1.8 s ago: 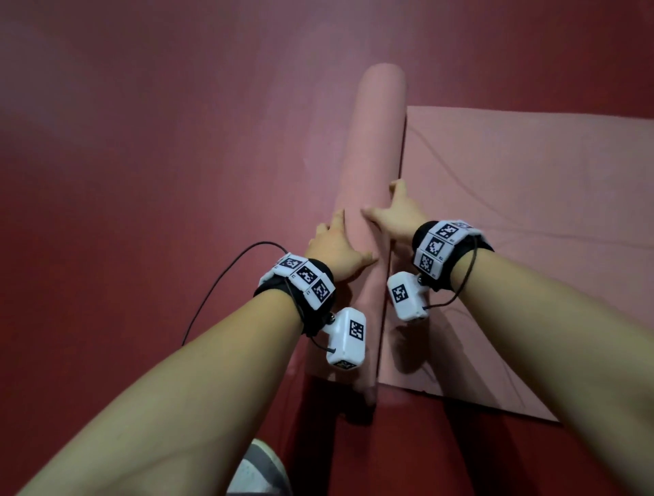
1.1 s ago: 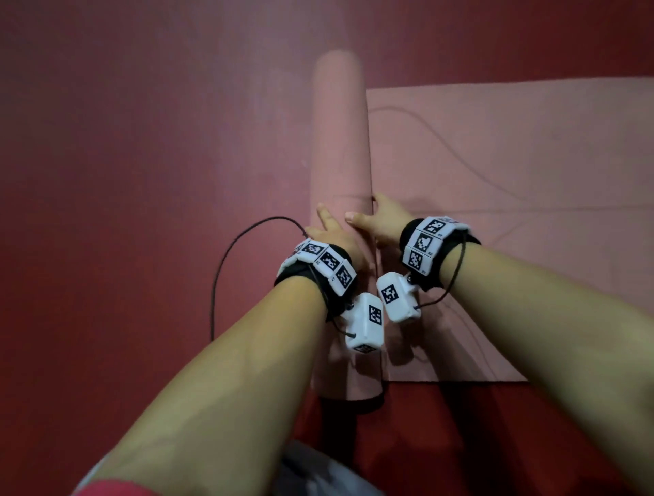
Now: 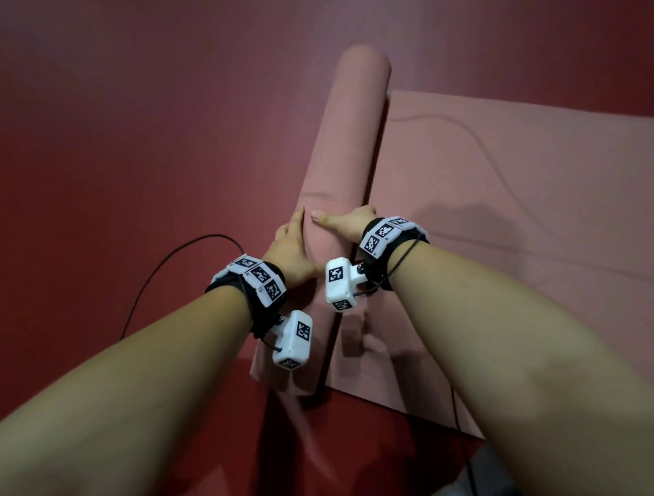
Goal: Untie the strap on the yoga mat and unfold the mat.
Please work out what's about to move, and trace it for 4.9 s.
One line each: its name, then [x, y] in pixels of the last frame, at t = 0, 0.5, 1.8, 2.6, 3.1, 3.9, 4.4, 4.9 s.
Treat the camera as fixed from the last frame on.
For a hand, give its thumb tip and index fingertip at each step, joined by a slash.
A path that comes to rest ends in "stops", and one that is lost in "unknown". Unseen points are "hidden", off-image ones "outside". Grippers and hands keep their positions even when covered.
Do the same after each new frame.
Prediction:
pink yoga mat: [419, 199] [351, 207] [274, 200] [235, 197] [222, 195] [182, 173] [153, 151] [150, 154]
left hand: [332, 268]/[296, 205] [289, 261]/[285, 217] [184, 251]/[192, 202] [143, 239]/[131, 194] [134, 240]/[99, 194] [120, 220]/[93, 178] [71, 204]/[50, 180] [75, 223]/[48, 177]
right hand: [313, 210]/[370, 214] [288, 206]/[309, 207] [239, 209]/[246, 201] [171, 204]/[190, 193] [146, 203]/[159, 189] [125, 189]/[152, 179] [94, 163]/[108, 173] [80, 145]/[108, 170]

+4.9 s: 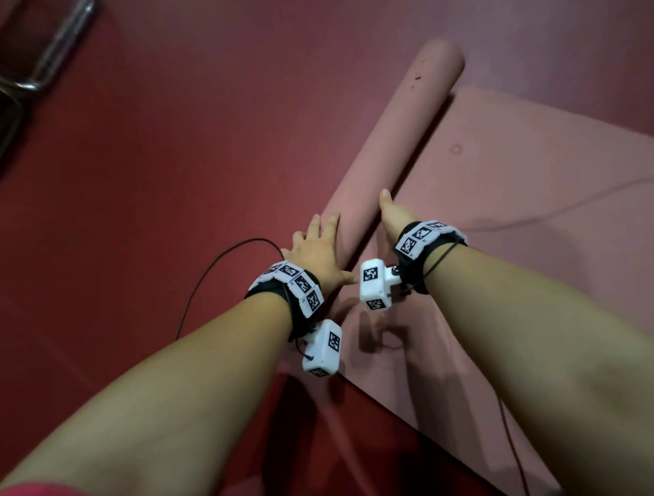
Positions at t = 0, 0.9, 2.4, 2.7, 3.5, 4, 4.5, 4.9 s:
pink yoga mat: [475, 220] [377, 219] [354, 206] [354, 188] [348, 201] [340, 227] [350, 175] [354, 174]
left hand: [358, 280]/[334, 215] [273, 225]/[271, 215] [233, 218]/[234, 222] [228, 217]/[238, 202] [252, 190]/[257, 178] [252, 196]/[247, 194] [241, 207]/[237, 206] [249, 203]/[245, 207]
right hand: [380, 185]/[378, 210] [293, 161]/[316, 152] [255, 208]/[256, 180] [265, 183]/[269, 154] [298, 120]/[320, 82] [283, 143]/[293, 118] [257, 177]/[278, 132] [258, 174]/[278, 135]

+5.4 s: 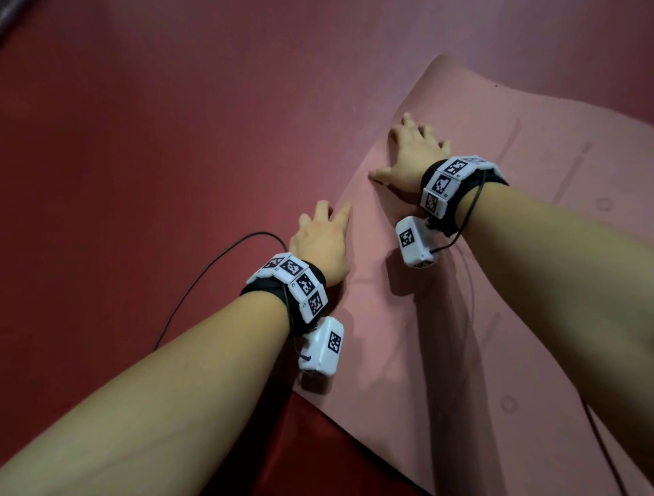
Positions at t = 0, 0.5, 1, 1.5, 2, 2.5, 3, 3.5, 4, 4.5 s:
pink yoga mat: [470, 281] [462, 304] [516, 289] outside stops
left hand: [337, 255]/[347, 210] [331, 262]/[341, 232] [330, 303]/[340, 279] [366, 442]/[385, 385] unknown
right hand: [371, 171]/[394, 130] [355, 200]/[373, 148] [350, 240]/[366, 197] [483, 385]/[503, 318] unknown

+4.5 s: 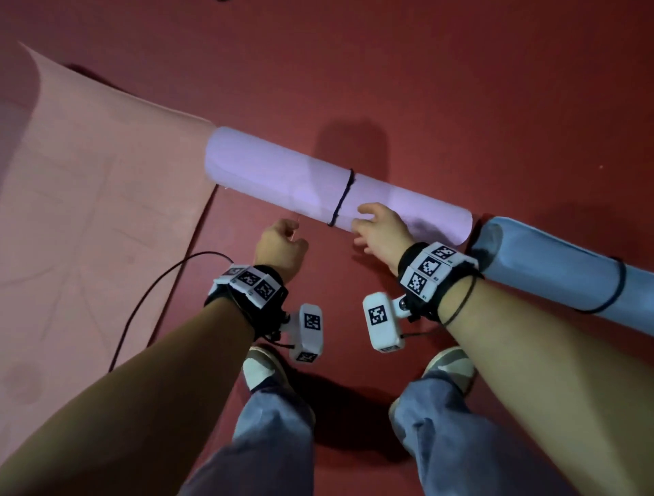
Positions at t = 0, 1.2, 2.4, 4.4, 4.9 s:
purple yoga mat: [337, 194] [343, 193] [326, 187] [325, 187] [323, 200]
black loop strap: [343, 197] [342, 198] [417, 199] [481, 175] [495, 167]
left hand: [300, 242]/[297, 225] [324, 220]/[335, 161] [315, 219]/[316, 164] [380, 220]/[395, 157] [383, 235]/[402, 179]
right hand: [351, 219]/[355, 209] [354, 173]/[361, 183] [440, 159]/[444, 160] [487, 184]/[488, 180] [492, 164]/[489, 166]

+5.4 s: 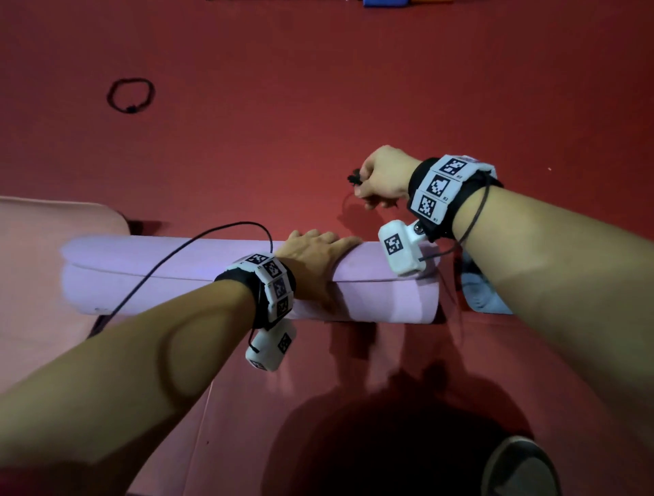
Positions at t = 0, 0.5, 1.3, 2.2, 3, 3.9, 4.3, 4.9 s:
purple yoga mat: [255, 278] [266, 274] [269, 261] [272, 291] [281, 286] [288, 281] [286, 333] [297, 351]
black loop strap: [356, 181] [346, 179] [360, 104] stops
left hand: [341, 314]/[357, 241] [330, 301]/[341, 238] [267, 263]/[245, 238] [235, 332]/[254, 261] [248, 321]/[267, 261] [270, 265]/[262, 258] [262, 341]/[251, 334] [252, 267]/[255, 241]
right hand: [361, 197]/[362, 196] [346, 147]/[348, 158] [287, 227]/[283, 219] [301, 234]/[312, 237] [312, 226]/[320, 220] [317, 239]/[319, 233] [319, 250]/[324, 242] [315, 278]/[321, 248]

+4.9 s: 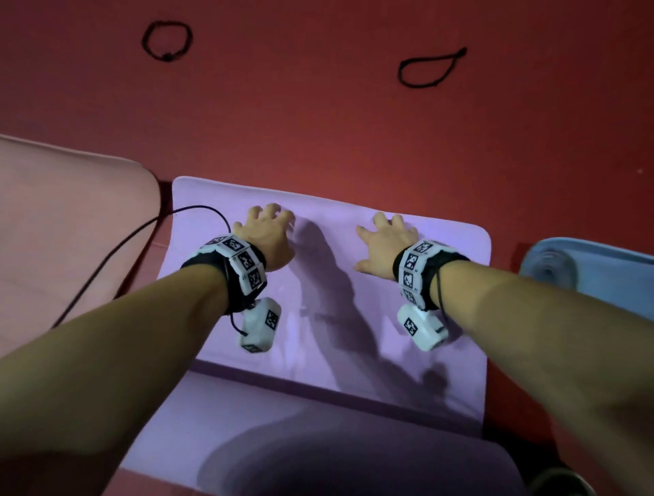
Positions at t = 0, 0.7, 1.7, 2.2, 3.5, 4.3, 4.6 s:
purple yoga mat: [327, 343] [334, 328] [324, 328] [332, 334] [315, 345] [318, 374] [307, 404]
left hand: [287, 247]/[292, 219] [305, 209]/[295, 200] [282, 205]/[234, 188] [279, 231]/[256, 194] [275, 337]/[248, 334] [250, 408]/[246, 377] [232, 470]/[221, 436]
right hand: [354, 267]/[362, 234] [338, 253]/[342, 211] [380, 238]/[381, 207] [366, 235]/[342, 193] [302, 332]/[268, 311] [327, 371]/[271, 335] [328, 369]/[274, 336]

